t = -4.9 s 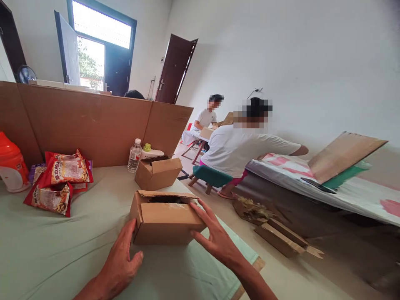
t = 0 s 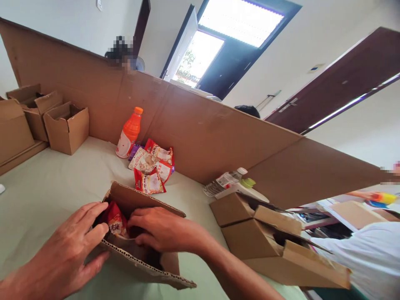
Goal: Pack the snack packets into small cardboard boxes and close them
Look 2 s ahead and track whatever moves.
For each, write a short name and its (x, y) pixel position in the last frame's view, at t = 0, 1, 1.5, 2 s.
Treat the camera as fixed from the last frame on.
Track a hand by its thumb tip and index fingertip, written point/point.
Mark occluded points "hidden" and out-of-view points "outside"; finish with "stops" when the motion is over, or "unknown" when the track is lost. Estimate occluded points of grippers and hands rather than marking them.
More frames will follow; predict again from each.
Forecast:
small cardboard box: (143, 235) (143, 234) (140, 230) (200, 269)
left hand: (99, 241)/(108, 235) (113, 221)/(115, 191) (112, 221)/(120, 212) (166, 263)/(179, 247)
right hand: (136, 242)/(129, 235) (179, 251)/(171, 223) (160, 282)/(156, 239) outside/(211, 267)

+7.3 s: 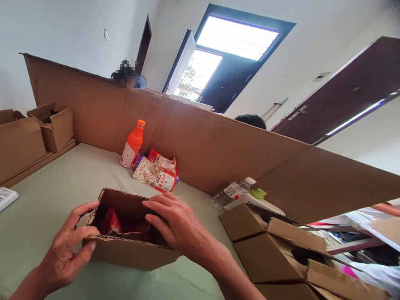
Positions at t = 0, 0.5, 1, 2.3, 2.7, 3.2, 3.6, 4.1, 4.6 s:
small cardboard box: (132, 231) (138, 223) (140, 223) (207, 237) (224, 230) (224, 226) (226, 230) (227, 216) (222, 210)
left hand: (89, 237)/(99, 239) (94, 237)/(107, 240) (104, 228)/(106, 202) (163, 221)/(166, 201) (186, 227)/(181, 201) (187, 221)/(181, 198) (184, 220)/(180, 198) (167, 231)/(171, 211) (160, 238)/(167, 224)
right hand: (145, 215)/(137, 208) (161, 213)/(152, 203) (168, 219)/(158, 209) (218, 269)/(209, 230) (240, 252)/(220, 216) (226, 244)/(218, 204) (225, 250)/(222, 211) (222, 220)/(241, 212) (226, 223)/(229, 198)

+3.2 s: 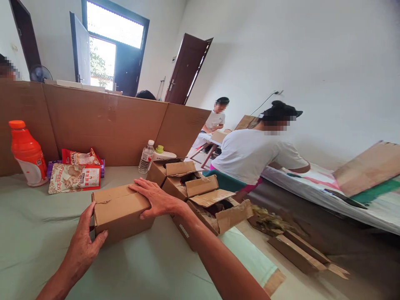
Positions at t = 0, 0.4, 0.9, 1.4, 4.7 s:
small cardboard box: (123, 212) (123, 216) (130, 197) (128, 192) (132, 197)
left hand: (103, 225)/(95, 202) (99, 226)/(94, 202) (96, 244)/(96, 219) (95, 256)/(100, 233) unknown
right hand: (142, 219)/(129, 187) (139, 227)/(131, 192) (136, 198)/(147, 182) (141, 198)/(139, 175) (127, 210)/(130, 202)

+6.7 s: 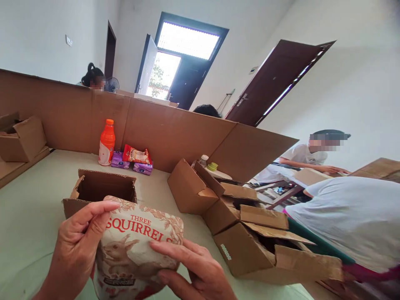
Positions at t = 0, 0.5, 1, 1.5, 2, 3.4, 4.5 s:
small cardboard box: (102, 193) (102, 193) (102, 193) (102, 193) (107, 212) (122, 202) (123, 202)
Three Squirrels snack pouch: (138, 248) (144, 246) (144, 276) (150, 252) (111, 189) hidden (121, 193)
left hand: (109, 211)/(114, 206) (107, 238)/(121, 236) (119, 256)/(128, 269) (102, 239)/(104, 220) (81, 214)/(86, 213) (91, 216)/(98, 220) (97, 197)/(99, 183)
right hand: (158, 272)/(148, 243) (164, 248)/(153, 250) (169, 270)/(170, 228) (158, 231)/(155, 239) (116, 182)/(116, 190) unknown

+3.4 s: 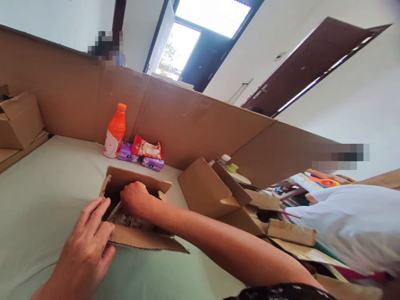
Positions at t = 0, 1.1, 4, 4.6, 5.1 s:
small cardboard box: (139, 212) (140, 212) (247, 240) stops
small cardboard box: (20, 121) (20, 121) (117, 218) (125, 229) (125, 225)
left hand: (102, 234)/(111, 241) (108, 208)/(111, 189) (71, 234)/(84, 234) (86, 240)/(78, 204) unknown

